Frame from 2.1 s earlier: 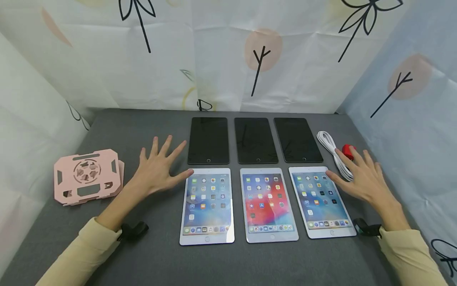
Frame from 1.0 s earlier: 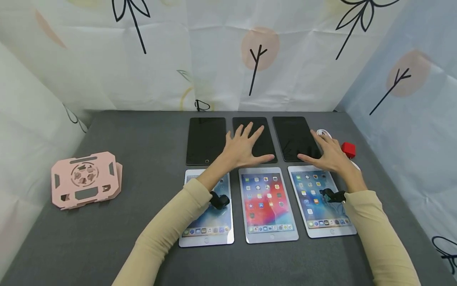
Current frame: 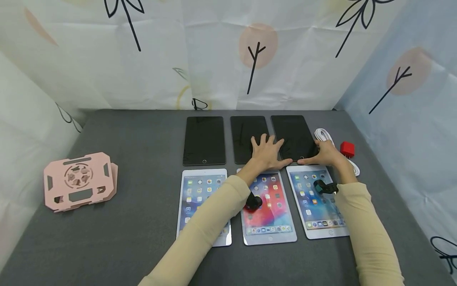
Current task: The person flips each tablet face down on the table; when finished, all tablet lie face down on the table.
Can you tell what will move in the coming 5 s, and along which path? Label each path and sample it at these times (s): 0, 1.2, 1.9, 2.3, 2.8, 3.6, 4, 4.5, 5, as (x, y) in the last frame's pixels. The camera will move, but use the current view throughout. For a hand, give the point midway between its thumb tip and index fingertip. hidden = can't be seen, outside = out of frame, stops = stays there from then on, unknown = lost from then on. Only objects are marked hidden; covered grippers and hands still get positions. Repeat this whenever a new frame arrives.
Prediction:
space gray tablet: (293, 137) (306, 128) (302, 127) (298, 127) (291, 127) (286, 131) (290, 135) (296, 137) (295, 138)
left hand: (288, 149) (299, 149) (300, 132) (304, 126) (296, 129) (281, 133) (282, 141) (286, 145) (283, 146)
right hand: (308, 151) (318, 137) (310, 136) (304, 137) (296, 154) (296, 154) (304, 154) (310, 153) (311, 152)

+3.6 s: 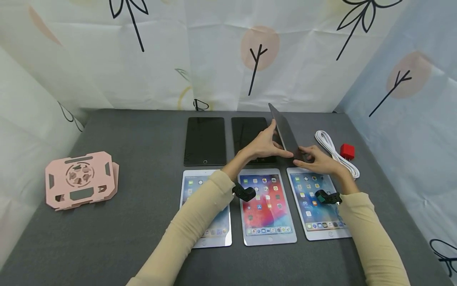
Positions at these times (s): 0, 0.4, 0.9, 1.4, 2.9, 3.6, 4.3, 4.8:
space gray tablet: (287, 133) (291, 137) (297, 138) stops
left hand: (282, 134) (283, 142) (286, 146) (284, 148) (280, 144) (242, 139) (240, 151) (241, 155)
right hand: (297, 155) (305, 156) (311, 154) (311, 154) (298, 146) (272, 145) (267, 153) (266, 152)

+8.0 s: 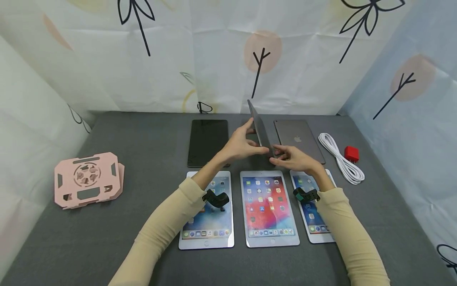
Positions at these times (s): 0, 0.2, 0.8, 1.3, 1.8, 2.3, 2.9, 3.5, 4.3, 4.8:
space gray tablet: (261, 130) (259, 131) (258, 139) stops
left hand: (259, 132) (253, 132) (245, 146) (243, 149) (243, 150) (244, 156) (244, 158) (243, 156) (243, 151) (228, 144)
right hand: (272, 153) (272, 152) (274, 151) (273, 154) (272, 155) (273, 156) (272, 156) (273, 156) (270, 154) (251, 147)

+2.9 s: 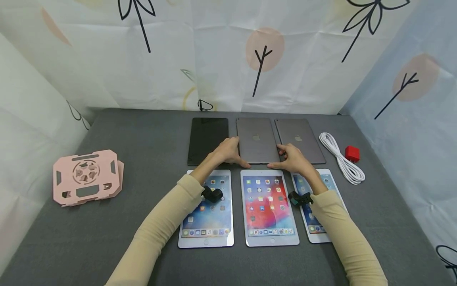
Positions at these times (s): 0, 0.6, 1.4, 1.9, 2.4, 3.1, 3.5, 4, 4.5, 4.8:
left hand: (244, 157) (244, 155) (243, 150) (229, 142) (202, 144) (192, 149) (193, 150) (193, 150) (194, 150) (197, 149)
right hand: (273, 155) (273, 155) (270, 153) (251, 146) (231, 148) (224, 155) (223, 155) (223, 154) (223, 150) (227, 146)

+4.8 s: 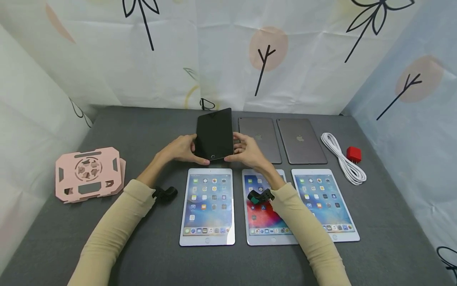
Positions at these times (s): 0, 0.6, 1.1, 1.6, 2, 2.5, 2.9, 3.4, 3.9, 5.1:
space gray tablet: (214, 135) (226, 130) (233, 127) (234, 126) (232, 127) (223, 126) (221, 126) (218, 126) (213, 128) (212, 138)
left hand: (199, 147) (214, 147) (226, 147) (229, 146) (228, 130) (222, 128) (216, 127) (209, 124) (195, 126) (195, 148)
right hand: (229, 145) (237, 139) (242, 133) (237, 131) (233, 132) (225, 145) (224, 148) (221, 146) (225, 143) (226, 153)

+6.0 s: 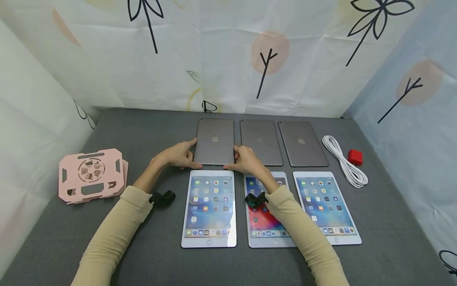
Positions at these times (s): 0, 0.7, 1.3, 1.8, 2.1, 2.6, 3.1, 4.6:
white tablet with lit screen: (326, 207) (326, 207) (326, 207) (326, 207) (326, 207) (326, 207) (326, 207) (334, 202)
left hand: (197, 152) (198, 152) (198, 151) (230, 151) (254, 157) (289, 171) (302, 183) (305, 183)
right hand: (228, 156) (229, 164) (228, 155) (262, 158) (295, 163) (326, 175) (330, 179) (341, 168)

